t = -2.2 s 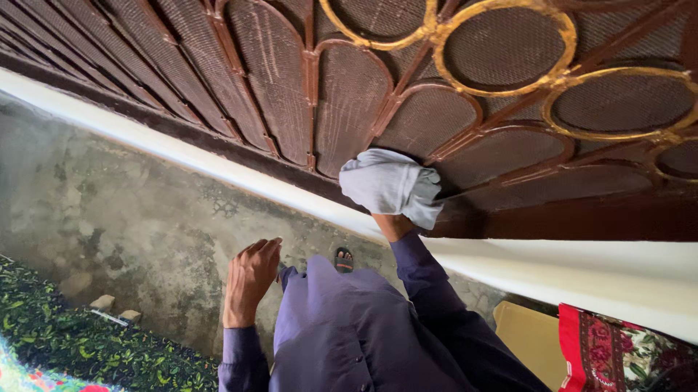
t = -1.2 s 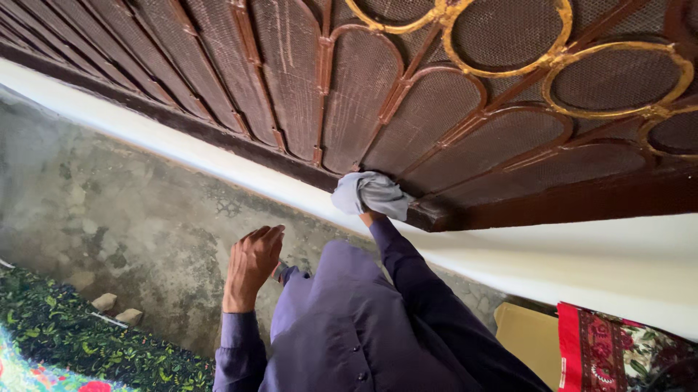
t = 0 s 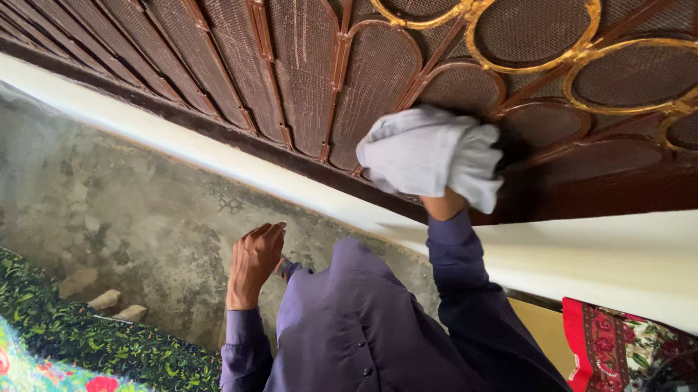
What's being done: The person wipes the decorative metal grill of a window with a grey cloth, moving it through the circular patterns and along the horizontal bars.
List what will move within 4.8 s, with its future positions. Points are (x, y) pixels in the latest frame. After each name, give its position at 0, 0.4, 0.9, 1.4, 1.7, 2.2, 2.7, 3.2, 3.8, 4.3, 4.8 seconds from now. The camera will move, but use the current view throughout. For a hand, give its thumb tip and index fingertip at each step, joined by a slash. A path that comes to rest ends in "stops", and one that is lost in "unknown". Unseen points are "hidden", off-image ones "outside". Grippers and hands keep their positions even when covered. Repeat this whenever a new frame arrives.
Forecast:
grey cloth: (430, 156) (396, 176) (377, 187) (398, 159) (422, 147) (421, 152) (398, 178) (372, 188) (340, 198) (330, 237) (415, 162)
left hand: (280, 234)/(282, 223) (280, 238)/(281, 227) (283, 234)/(285, 225) (283, 234)/(285, 224) (279, 233)/(282, 224) (289, 227)/(291, 217) (287, 230)/(290, 222) (356, 217)/(331, 176) (315, 182)/(307, 203) (348, 218)/(343, 203) (311, 185)/(317, 189)
right hand: (401, 140)/(410, 112) (369, 166)/(372, 143) (347, 175)/(348, 154) (381, 150)/(390, 125) (392, 137)/(404, 103) (393, 153)/(399, 123) (381, 170)/(384, 152) (358, 192)/(355, 181) (383, 208)/(387, 210) (363, 237)/(342, 162) (443, 184)/(449, 152)

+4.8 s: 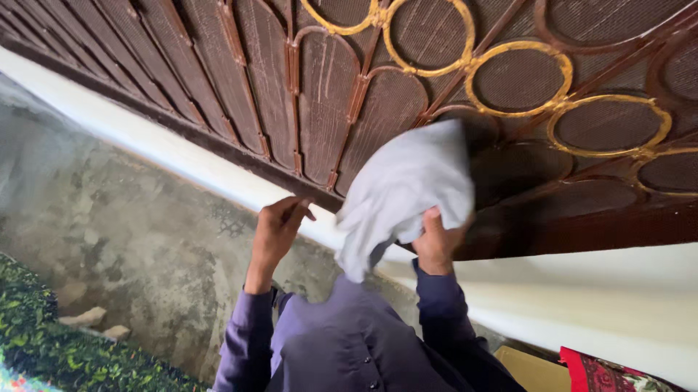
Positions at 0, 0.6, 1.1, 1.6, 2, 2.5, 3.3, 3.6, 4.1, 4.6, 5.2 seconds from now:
grey cloth: (406, 191) (417, 151) (410, 144) (411, 135) (408, 92) (395, 70) (387, 101) (391, 131) (355, 142) (354, 132) (335, 180)
left hand: (307, 203)/(313, 207) (293, 219)/(301, 212) (281, 210)/(290, 204) (269, 195)/(280, 191) (263, 191)/(274, 188) (247, 191)/(258, 189) (248, 208)/(259, 206) (245, 208)/(256, 206) (237, 205)/(249, 204) (238, 205)/(249, 204) (253, 211)/(263, 208)
right hand: (430, 214)/(438, 184) (424, 123)/(431, 119) (439, 117)/(444, 112) (445, 106)/(459, 91) (433, 46)/(450, 31) (404, 51)/(404, 20) (399, 80)/(411, 54) (416, 108)/(429, 91) (371, 140)/(368, 115) (373, 121)/(376, 96) (351, 176)/(337, 159)

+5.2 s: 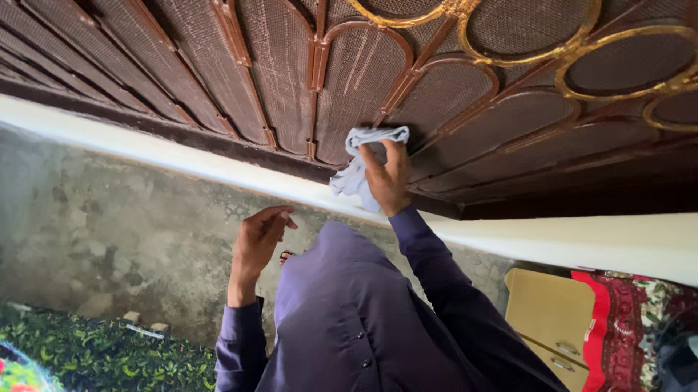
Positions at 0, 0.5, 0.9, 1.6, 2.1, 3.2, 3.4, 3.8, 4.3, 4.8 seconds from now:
grey cloth: (360, 163) (350, 178) (351, 178) (348, 187) (342, 202) (302, 156) (323, 141) (330, 126) (353, 102) (352, 110)
left hand: (285, 214)/(293, 208) (299, 220)/(306, 213) (313, 226)/(318, 219) (332, 227)/(322, 203) (329, 215)/(334, 212) (355, 171)/(349, 172) (362, 155)/(361, 149) (379, 131)/(383, 118) (411, 113)/(388, 69) (406, 108)/(389, 72)
right hand: (373, 156)/(360, 142) (357, 178)/(348, 165) (362, 181)/(350, 167) (361, 173)/(356, 166) (360, 153)/(352, 149) (368, 184)/(362, 179) (387, 182)/(379, 178) (393, 180)/(385, 179) (388, 182)/(380, 181) (390, 183)/(381, 185)

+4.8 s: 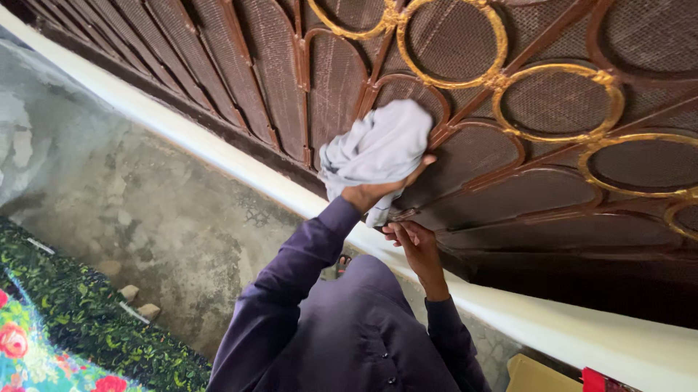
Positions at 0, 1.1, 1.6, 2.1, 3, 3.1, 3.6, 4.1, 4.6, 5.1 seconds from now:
grey cloth: (376, 149) (344, 204) (342, 198) (344, 103) (321, 134) (321, 137) (319, 154) (318, 173) (317, 191) (319, 180)
left hand: (427, 161)/(419, 125) (360, 217)/(363, 198) (359, 198)/(355, 184) (382, 126)/(372, 95) (362, 146)/(344, 115) (360, 149)/(343, 118) (356, 161)/(340, 134) (343, 178)/(340, 169) (338, 188)/(330, 176) (330, 166)/(319, 153)
right hand: (395, 225)/(387, 225) (384, 231)/(376, 234) (382, 231)/(376, 233) (381, 228)/(375, 228) (374, 230)/(368, 230) (374, 230)/(368, 231) (371, 230)/(365, 231) (371, 229)/(363, 233) (375, 230)/(368, 231) (377, 226)/(370, 227)

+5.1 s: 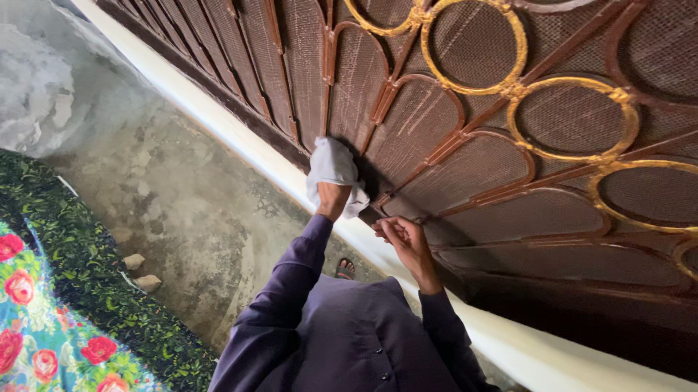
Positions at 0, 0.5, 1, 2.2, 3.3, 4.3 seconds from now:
grey cloth: (334, 171) (335, 96) (335, 106) (341, 177) (336, 179) (352, 180)
left hand: (347, 158)/(338, 144) (365, 126)/(343, 93) (367, 125)/(360, 96) (358, 177)/(356, 165) (357, 167)/(357, 160) (358, 172)/(363, 164)
right hand: (384, 223)/(377, 224) (394, 227)/(386, 229) (392, 230)/(385, 232) (392, 229)/(386, 231) (398, 228)/(389, 231) (406, 234)/(396, 235)

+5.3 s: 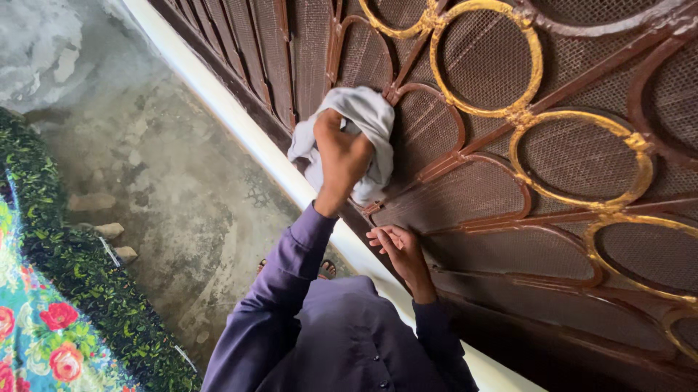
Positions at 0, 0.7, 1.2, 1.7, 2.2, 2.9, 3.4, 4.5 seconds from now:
grey cloth: (349, 136) (360, 113) (365, 104) (351, 147) (378, 79) (327, 108) (328, 192) (333, 222)
left hand: (372, 115)/(368, 106) (392, 92)/(380, 86) (406, 123)/(390, 70) (383, 153)/(381, 124) (421, 86)/(411, 30) (361, 100)/(356, 83) (295, 154)/(298, 144) (307, 218)/(317, 213)
right hand: (379, 231)/(371, 232) (376, 220)/(369, 222) (367, 217)/(361, 216) (370, 217)/(364, 215) (370, 219)/(364, 217) (325, 187)/(344, 160) (358, 178)/(345, 172) (372, 203)/(364, 197)

